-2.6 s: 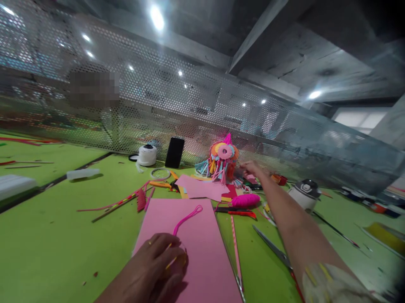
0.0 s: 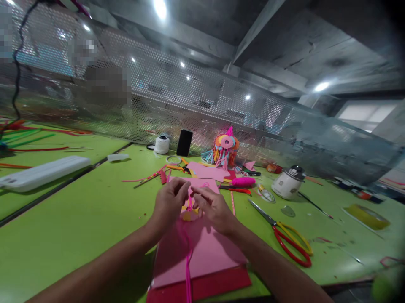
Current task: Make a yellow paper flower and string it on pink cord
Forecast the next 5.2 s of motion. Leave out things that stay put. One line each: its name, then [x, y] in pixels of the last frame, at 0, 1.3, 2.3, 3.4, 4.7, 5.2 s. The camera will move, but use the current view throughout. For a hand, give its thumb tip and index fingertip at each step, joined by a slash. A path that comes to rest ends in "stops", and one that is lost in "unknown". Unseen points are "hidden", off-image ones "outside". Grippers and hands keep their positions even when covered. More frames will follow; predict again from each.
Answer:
thin metal wire: [190, 187] [204, 194] [202, 202] [202, 193] [206, 191] [202, 194]
left hand: [191, 184]/[189, 191] [203, 193]/[204, 193] [203, 196]/[202, 202] [199, 191]/[197, 194] [180, 164]/[180, 167] [177, 157]/[176, 154]
right hand: [195, 197]/[189, 189] [204, 197]/[199, 206] [199, 204]/[195, 209] [205, 196]/[205, 203] [208, 191]/[207, 198] [204, 193]/[204, 202]

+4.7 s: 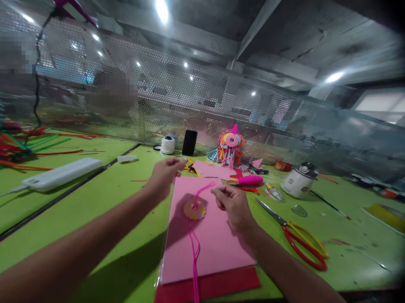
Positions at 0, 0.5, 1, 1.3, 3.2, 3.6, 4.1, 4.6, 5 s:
thin metal wire: [211, 190] [207, 193] [205, 196] [206, 194] [206, 193] [214, 183] [210, 196] [202, 204] [194, 212]
tiny bead: hidden hidden hidden hidden hidden hidden [200, 196] [195, 202] [191, 210]
left hand: [185, 163]/[185, 166] [183, 157]/[181, 154] [186, 160]/[185, 156] [186, 161]/[185, 157] unknown
right hand: [213, 190]/[213, 197] [210, 192]/[210, 201] [207, 194]/[206, 203] [208, 194]/[208, 202] [209, 193]/[208, 201] [217, 184]/[216, 191] [215, 198]/[213, 203] [207, 206]/[204, 214] [199, 220]/[195, 227]

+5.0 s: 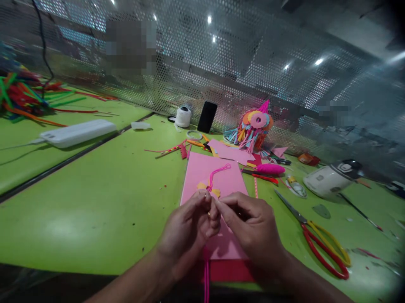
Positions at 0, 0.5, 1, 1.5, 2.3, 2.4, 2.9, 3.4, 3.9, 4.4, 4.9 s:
tiny bead: [208, 193] [208, 197] [209, 201] [210, 201] [209, 201] [209, 201] [210, 203] stops
left hand: [208, 196]/[213, 204] [208, 200]/[213, 210] [210, 202]/[214, 210] [212, 204]/[215, 212] [210, 205]/[210, 210] [210, 205]/[210, 211] [210, 205]/[210, 211] [210, 207]/[211, 213] [212, 207]/[213, 213] stops
right hand: [219, 208]/[213, 215] [216, 208]/[215, 218] [217, 209]/[217, 220] [218, 208]/[217, 218] [219, 208]/[216, 219] [218, 208]/[215, 218] [216, 210]/[214, 222] [214, 211]/[215, 224] [214, 209]/[216, 222] stops

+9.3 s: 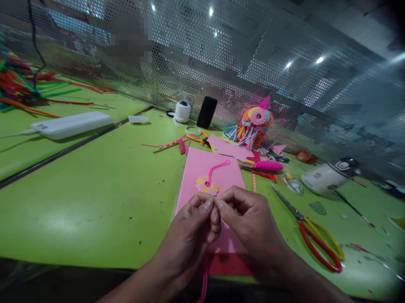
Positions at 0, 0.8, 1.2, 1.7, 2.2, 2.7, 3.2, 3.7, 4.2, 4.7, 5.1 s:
thin metal wire: [214, 198] [212, 198] [211, 198] [211, 199] [210, 197] [211, 194] [209, 187] [231, 171] [223, 178] [230, 175] [235, 173]
left hand: [215, 204]/[215, 210] [212, 202]/[212, 209] [213, 203]/[214, 206] [215, 204]/[216, 206] [211, 199]/[210, 200] [211, 199]/[210, 200] [207, 186]/[205, 187] [209, 176]/[206, 179] [227, 188]/[226, 192] [233, 186]/[231, 189] [239, 191]/[237, 194]
right hand: [215, 204]/[216, 216] [214, 202]/[217, 220] [213, 204]/[218, 210] [212, 204]/[218, 209] [213, 200]/[214, 208] [214, 195]/[211, 204] [219, 184]/[207, 189] [238, 171]/[227, 173] [226, 180]/[224, 181] [233, 175]/[235, 185] [236, 168]/[239, 180]

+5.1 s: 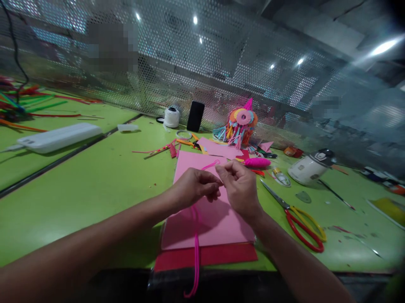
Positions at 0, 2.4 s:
thin metal wire: [217, 171] [218, 163]
left hand: [223, 187]/[223, 190] [215, 155]/[213, 153]

